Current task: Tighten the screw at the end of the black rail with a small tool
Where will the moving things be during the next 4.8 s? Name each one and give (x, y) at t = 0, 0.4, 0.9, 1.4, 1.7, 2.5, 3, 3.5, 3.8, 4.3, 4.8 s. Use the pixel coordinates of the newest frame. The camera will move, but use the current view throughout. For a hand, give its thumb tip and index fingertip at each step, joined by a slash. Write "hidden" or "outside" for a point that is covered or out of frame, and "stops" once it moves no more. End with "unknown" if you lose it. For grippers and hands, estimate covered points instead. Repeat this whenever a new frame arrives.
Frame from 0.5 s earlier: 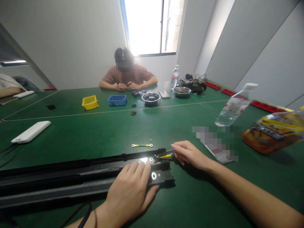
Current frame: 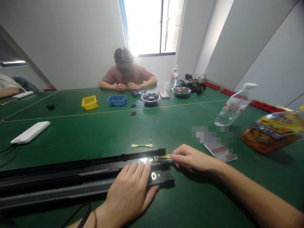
small silver wrench: (167, 160) (167, 160) (169, 156) (167, 151) (166, 153) (168, 160) (168, 150) (166, 151) (167, 155) (167, 160) (168, 160)
right hand: (169, 157)/(179, 168) (171, 159)/(184, 169) (172, 152)/(186, 160) (171, 146)/(181, 158) (169, 148)/(178, 160) (172, 160)/(184, 170) (172, 143)/(178, 155) (170, 144)/(178, 157) (169, 151)/(175, 162) (170, 160)/(181, 171) (172, 158)/(184, 168)

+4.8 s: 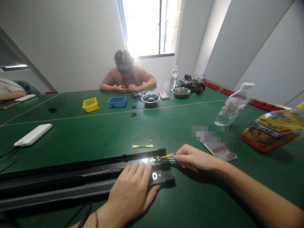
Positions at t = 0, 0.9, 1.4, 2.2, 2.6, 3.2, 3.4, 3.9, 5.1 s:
small silver wrench: (169, 160) (167, 151) (167, 160) (168, 160) (168, 160) (167, 151) stops
right hand: (172, 158)/(185, 167) (170, 145)/(176, 157) (170, 159)/(181, 170) (170, 158)/(186, 169) (171, 158)/(186, 168) (172, 144)/(178, 157) (172, 144)/(178, 156) (171, 144)/(178, 157) (169, 145)/(177, 158)

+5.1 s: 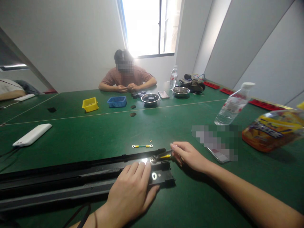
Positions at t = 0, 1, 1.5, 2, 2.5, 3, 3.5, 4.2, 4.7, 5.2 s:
small silver wrench: (166, 152) (168, 161) (168, 160) (168, 152) (167, 152) (167, 161) (167, 160) (168, 152) (167, 153) (166, 153)
right hand: (169, 145)/(177, 158) (171, 161)/(183, 171) (172, 159)/(185, 168) (171, 145)/(178, 159) (170, 146)/(176, 159) (168, 157)/(180, 169) (170, 158)/(185, 168) (172, 147)/(178, 159) (170, 147)/(177, 160) (168, 147)/(175, 159)

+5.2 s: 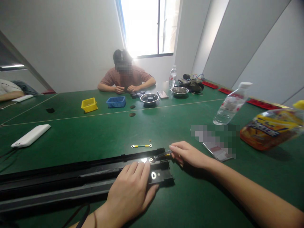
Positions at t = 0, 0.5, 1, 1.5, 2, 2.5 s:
small silver wrench: (165, 153) (166, 161) (167, 160) stops
right hand: (167, 147)/(174, 158) (169, 159)/(179, 169) (170, 159)/(183, 169) (171, 160)/(184, 168) (172, 156)/(183, 163) (171, 156)/(183, 163)

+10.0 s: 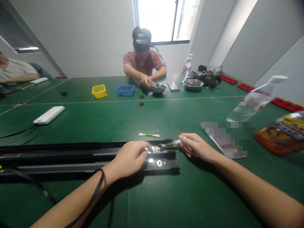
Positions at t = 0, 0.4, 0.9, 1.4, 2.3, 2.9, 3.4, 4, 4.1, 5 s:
small silver wrench: (173, 142) (172, 143) (173, 150) (174, 150) (173, 142) (173, 148) (174, 150) (174, 144) (173, 144) (173, 150)
right hand: (177, 136)/(186, 148) (177, 137)/(186, 149) (176, 149)/(184, 160) (178, 149)/(189, 160) (178, 136)/(185, 148) (176, 148)/(184, 159) (177, 148)/(191, 159) (178, 137)/(185, 150) (178, 138)/(184, 150) (178, 149)/(189, 162)

